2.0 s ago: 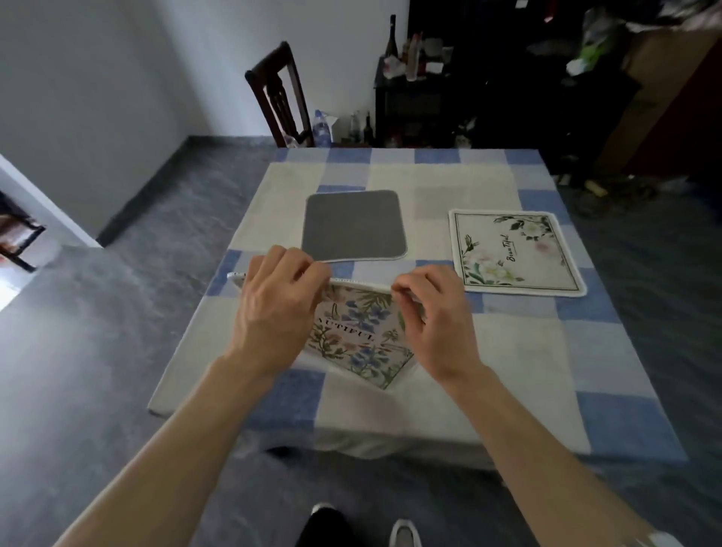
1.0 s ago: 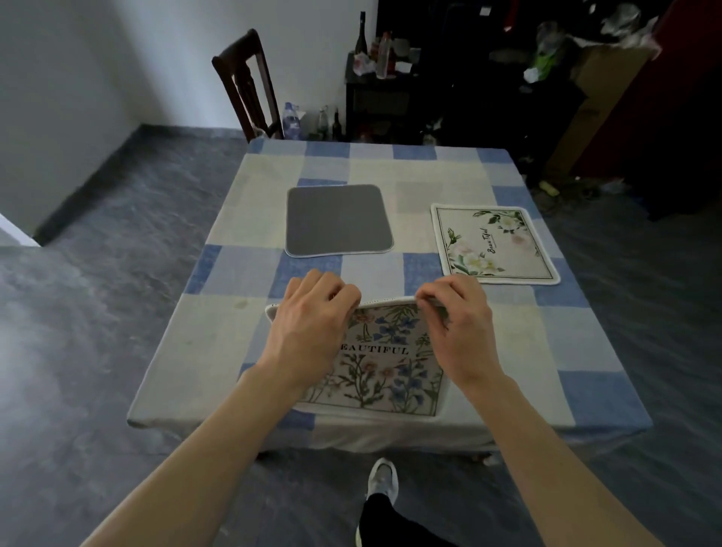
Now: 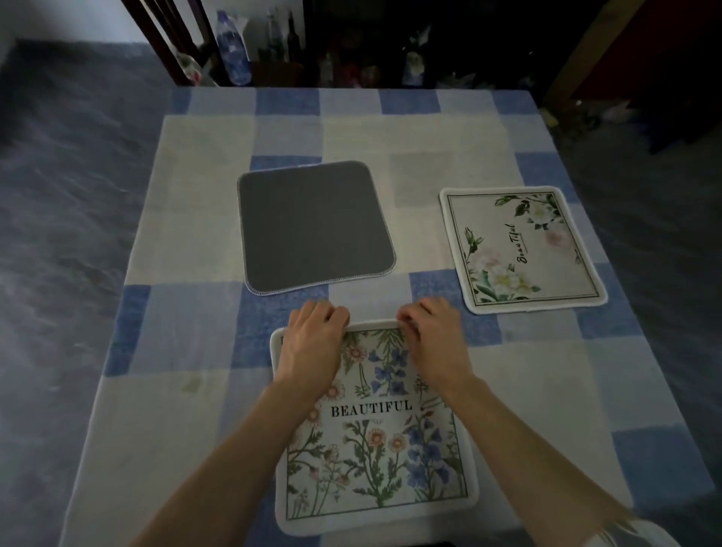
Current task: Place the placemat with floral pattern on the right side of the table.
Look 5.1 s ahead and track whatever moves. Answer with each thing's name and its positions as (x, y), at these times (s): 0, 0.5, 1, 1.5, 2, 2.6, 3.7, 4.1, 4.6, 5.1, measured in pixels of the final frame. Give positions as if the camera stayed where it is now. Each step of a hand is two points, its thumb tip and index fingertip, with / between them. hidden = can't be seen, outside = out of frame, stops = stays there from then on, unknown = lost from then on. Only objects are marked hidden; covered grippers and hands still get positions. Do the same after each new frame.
left hand: (330, 344)/(338, 332) (335, 332)/(345, 321) (335, 359)/(345, 333) (337, 447)/(343, 420) (351, 521)/(354, 479) (343, 519)/(344, 507) outside outside outside (360, 534)/(357, 501)
right hand: (404, 321)/(404, 322) (408, 318)/(404, 317) (422, 345)/(422, 330) (418, 442)/(418, 419) (405, 516)/(406, 485) (412, 515)/(410, 500) (443, 521)/(438, 514) (440, 528)/(436, 521) (431, 529)/(429, 518) (423, 524)/(418, 499)

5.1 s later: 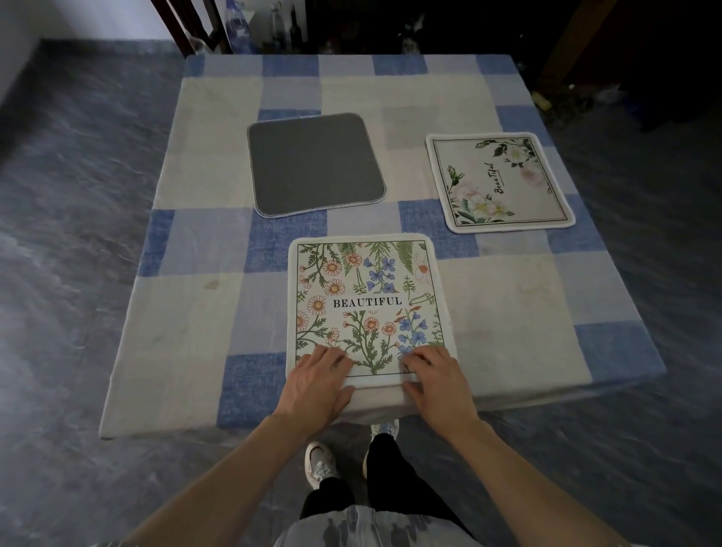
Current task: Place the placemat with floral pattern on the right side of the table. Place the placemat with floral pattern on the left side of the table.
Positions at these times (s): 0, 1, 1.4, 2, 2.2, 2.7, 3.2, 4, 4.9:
left hand: (353, 387)/(351, 366) (341, 382)/(346, 354) (324, 365)/(319, 335) (250, 361)/(239, 346) (184, 355)/(184, 346) outside/(6, 336) outside outside (161, 49)/(168, 50)
right hand: (407, 385)/(402, 366) (395, 384)/(399, 358) (384, 367)/(393, 334) (357, 357)/(367, 322) (321, 360)/(333, 326) (124, 396)/(151, 360) (95, 268)/(116, 245) outside (212, 118)/(229, 114)

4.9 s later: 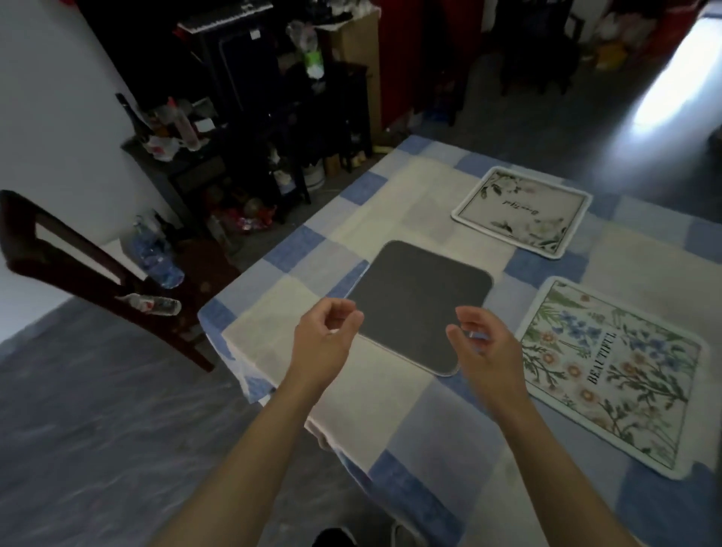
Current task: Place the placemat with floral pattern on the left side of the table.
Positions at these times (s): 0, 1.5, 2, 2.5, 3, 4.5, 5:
pink rose placemat with gray backing: (416, 302) (416, 302) (415, 302) (407, 311) (403, 298) (406, 323) (401, 348)
left hand: (357, 311)/(356, 307) (406, 233)/(406, 228) (417, 254)/(422, 245) (410, 257)/(417, 249) (408, 244)/(416, 236) (358, 315)/(356, 316) (335, 373)/(335, 371)
right hand: (450, 325)/(456, 311) (453, 249)/(464, 241) (457, 267)/(464, 257) (457, 273)/(456, 270) (451, 264)/(451, 258) (418, 357)/(418, 355) (391, 408)/(392, 405)

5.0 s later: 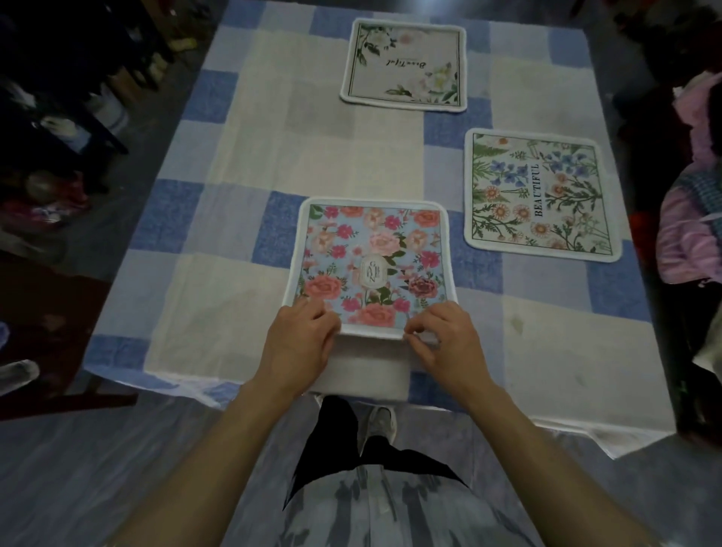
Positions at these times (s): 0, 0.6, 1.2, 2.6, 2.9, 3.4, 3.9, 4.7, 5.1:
pink rose placemat with gray backing: (372, 271) (371, 273) (371, 273) (374, 286) (373, 286) (370, 297) stops
left hand: (330, 336)/(330, 334) (330, 301)/(329, 292) (305, 240)/(303, 217) (336, 198)/(339, 190) (335, 197)/(339, 193) (329, 206)/(334, 205) (322, 211)/(327, 207) (306, 280)/(309, 271) (313, 346)/(313, 333)
right hand: (408, 336)/(410, 333) (420, 309)/(422, 288) (409, 270)/(422, 250) (412, 206)/(413, 193) (413, 198)/(411, 197) (417, 210)/(413, 212) (414, 226)/(416, 216) (416, 306)/(422, 286) (421, 359)/(423, 338)

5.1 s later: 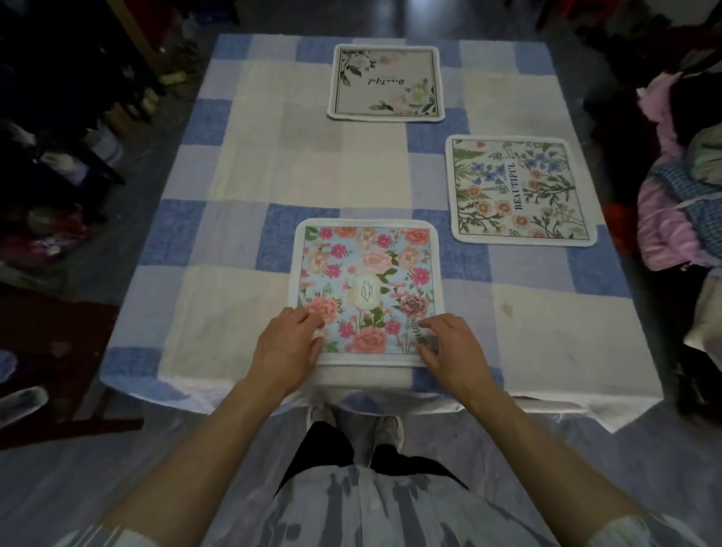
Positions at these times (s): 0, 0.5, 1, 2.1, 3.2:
left hand: (319, 340)/(318, 328) (326, 353)/(324, 341) (321, 368)/(322, 356) (305, 380)/(311, 364) (315, 365)/(313, 357)
right hand: (420, 346)/(420, 326) (415, 371)/(413, 350) (408, 369)/(411, 353) (401, 378)/(404, 376) (394, 372)/(396, 358)

